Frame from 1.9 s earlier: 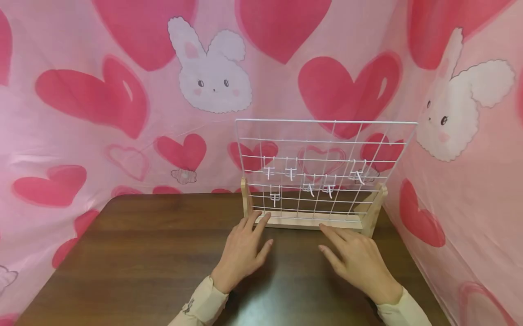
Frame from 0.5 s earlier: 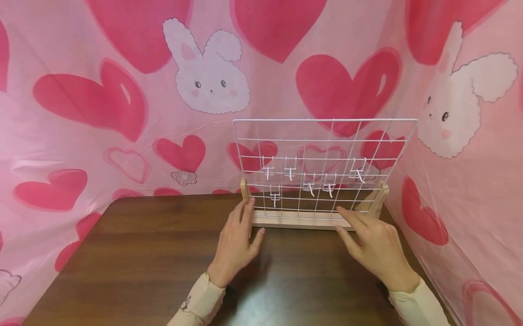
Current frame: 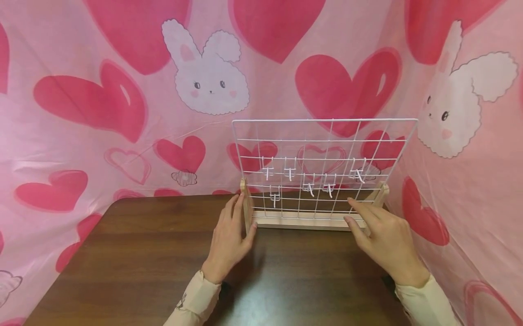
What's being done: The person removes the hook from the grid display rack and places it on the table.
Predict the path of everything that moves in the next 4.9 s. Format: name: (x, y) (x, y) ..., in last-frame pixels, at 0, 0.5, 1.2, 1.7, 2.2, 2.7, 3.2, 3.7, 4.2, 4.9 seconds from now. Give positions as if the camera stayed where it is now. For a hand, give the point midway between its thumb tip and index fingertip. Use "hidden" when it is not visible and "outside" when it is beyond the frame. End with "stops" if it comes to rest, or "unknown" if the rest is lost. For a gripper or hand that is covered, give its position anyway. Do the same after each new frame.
left hand: (250, 211) (247, 209) (243, 201) (236, 196) (235, 188) (236, 184) (237, 182) (241, 180) stops
right hand: (350, 211) (360, 204) (373, 194) (376, 189) (374, 185) (370, 182) (366, 182) (364, 179) stops

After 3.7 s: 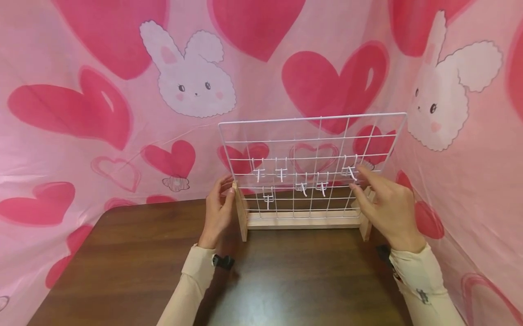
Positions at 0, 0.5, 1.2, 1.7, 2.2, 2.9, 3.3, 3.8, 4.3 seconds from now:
white metal hook: (349, 168) (349, 168) (349, 167) (351, 167) (350, 165) (353, 165) (352, 170) (348, 174) (348, 179)
right hand: (357, 176) (356, 177) (354, 176) (358, 175) (358, 173) (360, 175) (360, 180) (356, 185) (355, 190)

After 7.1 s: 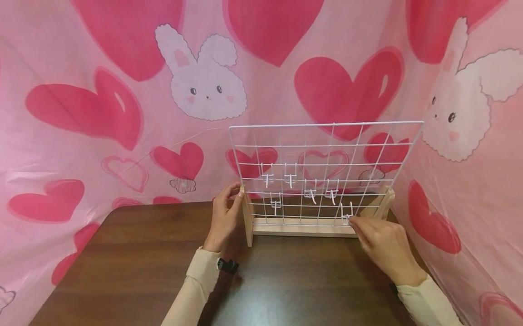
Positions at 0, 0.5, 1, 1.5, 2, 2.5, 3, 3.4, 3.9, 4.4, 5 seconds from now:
white metal hook: (346, 216) (343, 220) (341, 223) (338, 230) (337, 235) (338, 239) (340, 244) (341, 248) (340, 243) (342, 241) (346, 240)
right hand: (353, 224) (349, 228) (348, 230) (347, 237) (346, 241) (349, 244) (349, 244) (352, 251) (343, 257) (339, 258) (344, 258)

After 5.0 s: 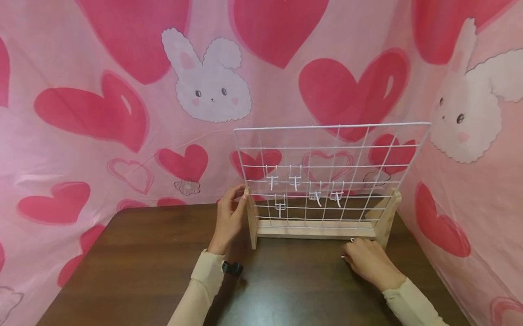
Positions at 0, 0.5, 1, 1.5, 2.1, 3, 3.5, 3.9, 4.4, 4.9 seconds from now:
white metal hook: (351, 243) (354, 244) hidden hidden (355, 253) stops
right hand: (349, 261) (352, 262) (344, 256) (338, 241) (344, 221) (339, 201) (339, 200) (342, 197) (345, 197) (340, 206)

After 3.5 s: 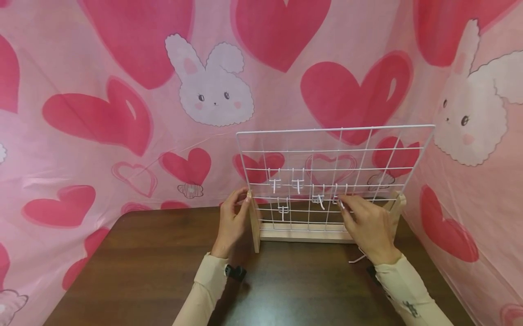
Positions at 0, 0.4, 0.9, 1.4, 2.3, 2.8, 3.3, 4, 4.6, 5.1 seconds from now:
white metal hook: (339, 197) (342, 195) (345, 195) (340, 203) (328, 214) (317, 223) (309, 228) (307, 240) (305, 246) (308, 251)
right hand: (342, 203) (346, 200) (348, 200) (344, 209) (330, 219) (320, 228) (311, 233) (309, 243) (311, 248) (315, 252)

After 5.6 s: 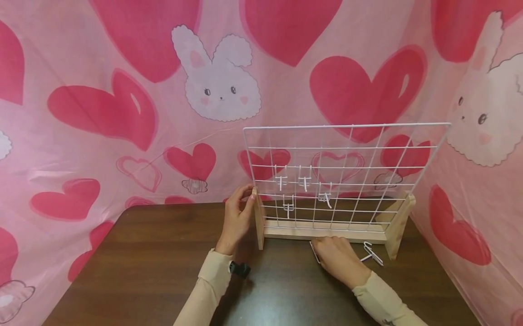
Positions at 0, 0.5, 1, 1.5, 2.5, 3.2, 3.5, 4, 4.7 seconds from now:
right hand: (321, 252) (316, 253) (311, 256) (314, 259) (306, 239) (324, 218) (329, 211) (327, 199) (327, 197)

